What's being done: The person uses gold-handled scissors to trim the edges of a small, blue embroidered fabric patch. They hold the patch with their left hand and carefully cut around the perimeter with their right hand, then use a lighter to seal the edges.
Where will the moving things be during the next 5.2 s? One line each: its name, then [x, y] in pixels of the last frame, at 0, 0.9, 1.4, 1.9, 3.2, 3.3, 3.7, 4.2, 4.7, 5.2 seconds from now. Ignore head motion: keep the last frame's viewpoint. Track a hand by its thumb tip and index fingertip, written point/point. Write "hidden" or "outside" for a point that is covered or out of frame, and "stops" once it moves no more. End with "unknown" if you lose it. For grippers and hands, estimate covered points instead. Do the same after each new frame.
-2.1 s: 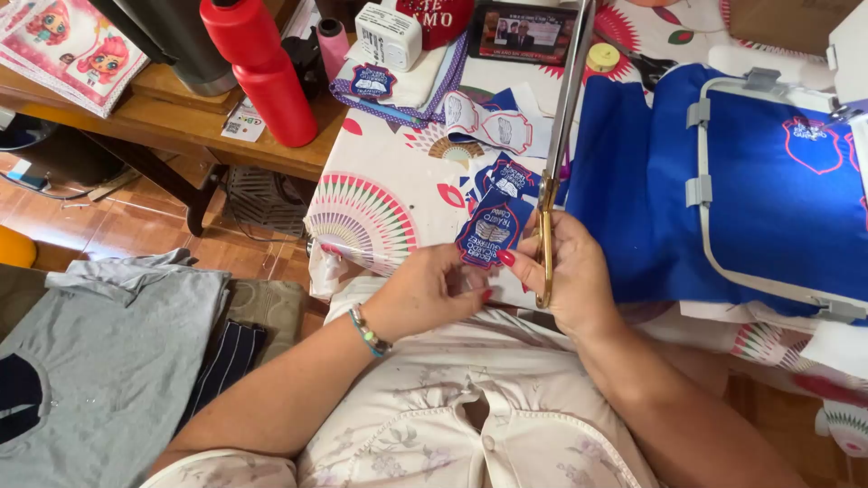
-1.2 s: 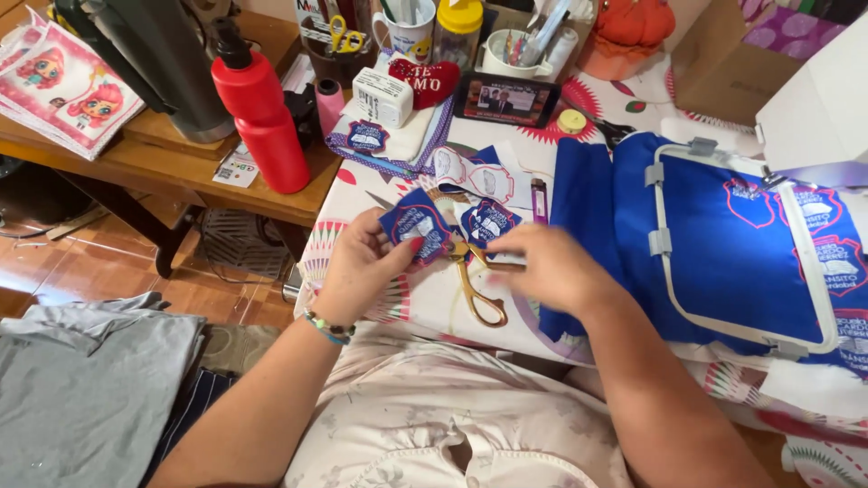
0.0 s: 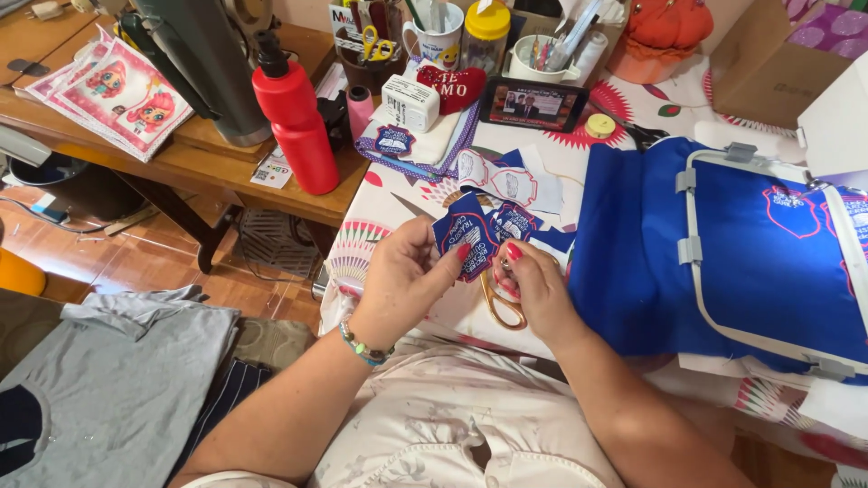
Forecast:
blue embroidered patch: [465, 239] [468, 239] [467, 239] [464, 234] [483, 232] [484, 232] [484, 235] [486, 235] [479, 234] [483, 240]
left hand: [466, 251]/[454, 259] [471, 245]/[463, 250] [468, 244]/[462, 247] [468, 239]/[462, 241] [477, 226]/[468, 237] [478, 226]/[468, 237] [478, 227]/[470, 238] [478, 227]/[471, 238] [471, 228]/[460, 240] [472, 237]/[466, 244]
right hand: [507, 245]/[494, 276] [519, 259]/[498, 261] [524, 253]/[502, 268] [520, 252]/[497, 238] [513, 254]/[493, 250] [511, 254]/[491, 248] [514, 252]/[494, 250] [517, 248]/[497, 252] [519, 251]/[503, 262] [518, 249]/[500, 255]

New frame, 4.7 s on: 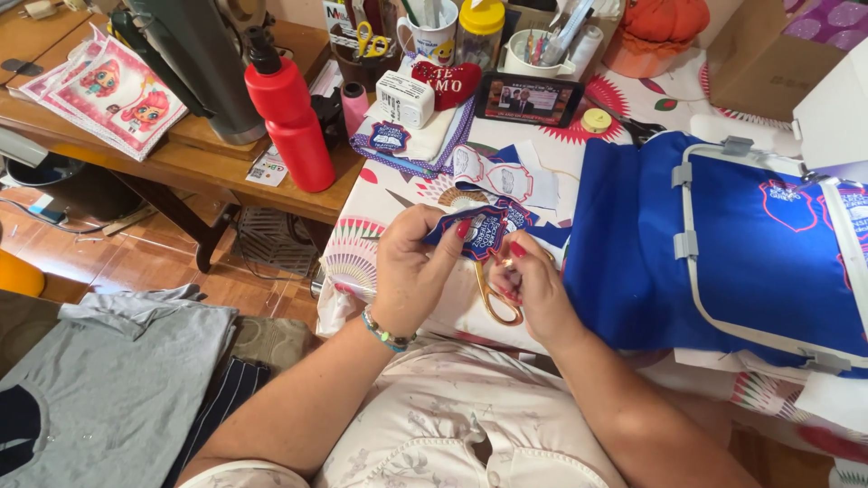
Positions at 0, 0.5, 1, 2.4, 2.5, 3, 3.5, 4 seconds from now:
blue embroidered patch: [472, 229] [477, 235] [481, 258] [476, 270] [477, 270] [528, 228] [539, 131] [539, 149]
purple lighter: [511, 271] [508, 268] [540, 274] [531, 284] [535, 283] [571, 268] [558, 217] [548, 220]
left hand: [464, 224]/[453, 235] [465, 232]/[459, 239] [478, 250]/[473, 260] [483, 247]/[475, 268] [486, 253]/[478, 267] [539, 205]/[556, 226] [534, 124]/[547, 142] [518, 154]/[533, 164]
right hand: [513, 246]/[498, 257] [513, 244]/[495, 250] [496, 272]/[504, 267] [492, 284]/[500, 290] [493, 281]/[501, 288] [540, 252]/[534, 266] [582, 183]/[541, 206] [559, 185]/[540, 203]

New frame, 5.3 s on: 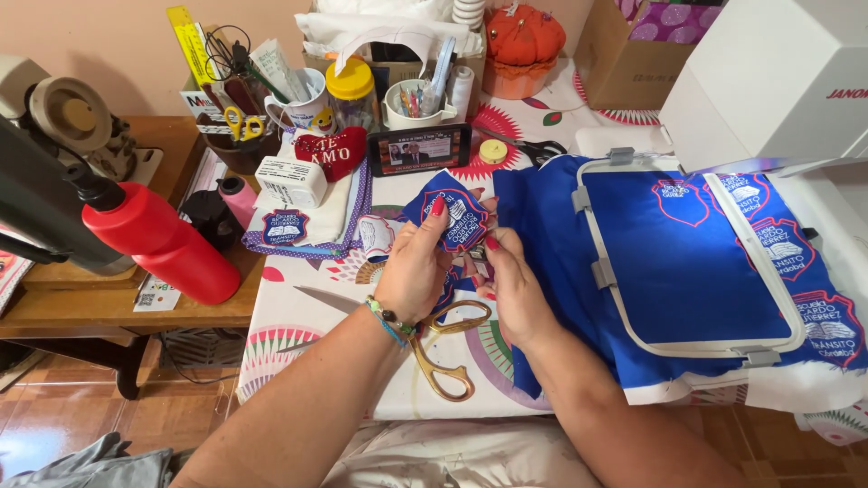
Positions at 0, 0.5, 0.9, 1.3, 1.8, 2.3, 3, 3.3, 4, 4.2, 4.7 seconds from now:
purple lighter: [481, 260] [487, 262] [491, 257] [494, 257] [497, 254] [503, 248] [513, 246] [497, 269] [496, 262] [498, 261] [509, 241]
left hand: [450, 200]/[479, 196] [451, 201]/[483, 200] [451, 204]/[485, 202] [455, 208]/[489, 203] [458, 207]/[486, 201] [459, 204]/[489, 202] [460, 212]/[474, 227] stops
right hand: [491, 241]/[478, 242] [500, 236]/[486, 236] [505, 233]/[491, 235] [508, 233]/[494, 235] [511, 232]/[497, 236] [525, 222]/[507, 230] [503, 226]/[501, 240] [506, 236]/[489, 247] [509, 237]/[495, 241] [510, 235]/[497, 240] [503, 229]/[499, 227]

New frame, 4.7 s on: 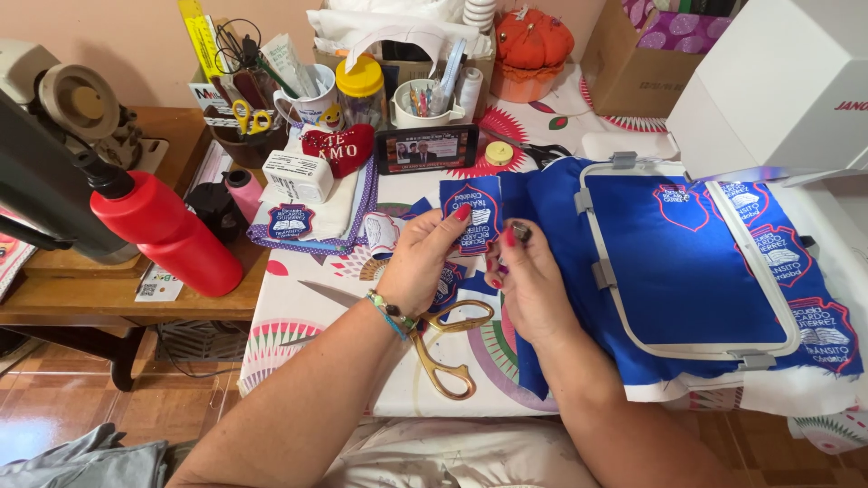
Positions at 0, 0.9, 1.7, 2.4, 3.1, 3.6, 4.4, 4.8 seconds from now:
gold-handled scissors: [420, 328] [420, 328] [420, 328] [420, 328] [420, 328] [420, 328] [396, 329] [423, 355]
blue embroidered patch: [471, 214] [475, 203] [487, 214] [493, 226] [493, 224] [459, 187] [427, 174] [421, 183]
purple lighter: [514, 241] [495, 267] [494, 272] [497, 276] [498, 278] [490, 249] [490, 263] [490, 263]
left hand: [466, 211]/[479, 228] [477, 210]/[475, 213] [479, 218]/[476, 219] [486, 232]/[483, 229] [485, 229]/[483, 229] [455, 194]/[453, 198] [426, 181]/[426, 201] [433, 187]/[425, 189]
right hand: [508, 228]/[504, 227] [505, 239]/[493, 245] [499, 247]/[487, 257] [496, 249]/[488, 268] [496, 249]/[488, 272] [492, 258]/[486, 234] [465, 379]/[447, 347] [473, 413]/[461, 367]

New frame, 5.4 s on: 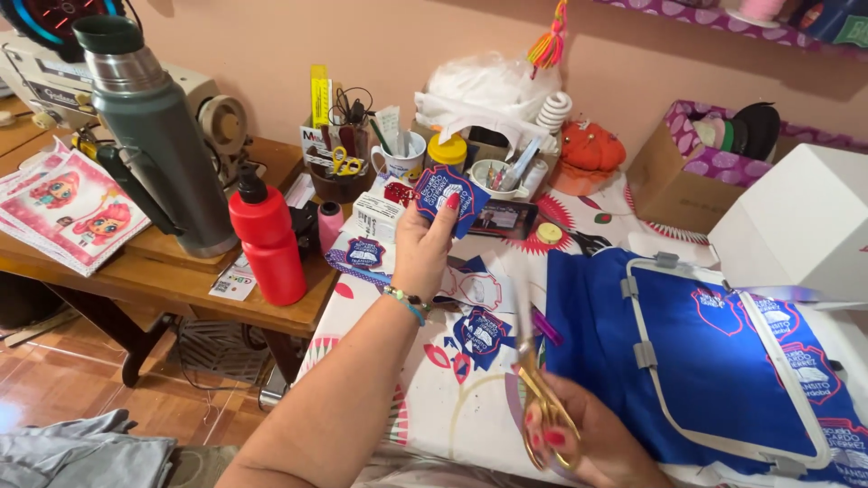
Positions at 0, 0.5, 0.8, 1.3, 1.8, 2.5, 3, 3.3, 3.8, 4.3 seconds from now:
gold-handled scissors: [528, 355] [527, 292] [522, 296] [518, 299] [517, 300] [515, 295] [518, 298] [519, 299] stops
blue embroidered patch: [449, 198] [478, 218] [492, 232] [488, 232] [489, 232] [491, 237] [489, 239] [491, 239] stops
left hand: [454, 200]/[462, 201] [480, 221]/[490, 212] [499, 238]/[502, 233] [496, 238]/[498, 240] [498, 238]/[495, 243] [505, 245]/[498, 245] [500, 245]/[502, 249] [502, 245]/[502, 255] [505, 249]/[508, 257] [505, 247]/[510, 264]
right hand: [545, 438]/[522, 396] [528, 335]/[511, 312] [529, 342]/[509, 316] [524, 341]/[511, 316] [523, 341]/[512, 324] [529, 341]/[506, 328] stops

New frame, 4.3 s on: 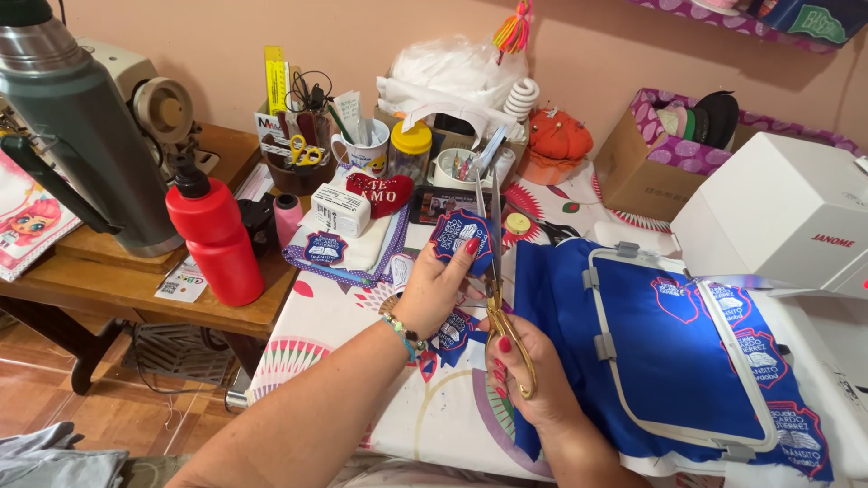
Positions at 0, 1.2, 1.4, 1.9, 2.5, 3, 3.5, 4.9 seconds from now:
blue embroidered patch: [462, 240] [466, 251] [468, 251] [463, 244] [452, 235] [449, 229] [463, 246] [459, 252]
left hand: [473, 242]/[478, 259] [482, 252]/[483, 268] [483, 251]/[483, 268] [481, 249]/[488, 252] [470, 237]/[470, 246] [467, 236]/[468, 228] [483, 254]/[484, 245] [476, 259]/[477, 257]

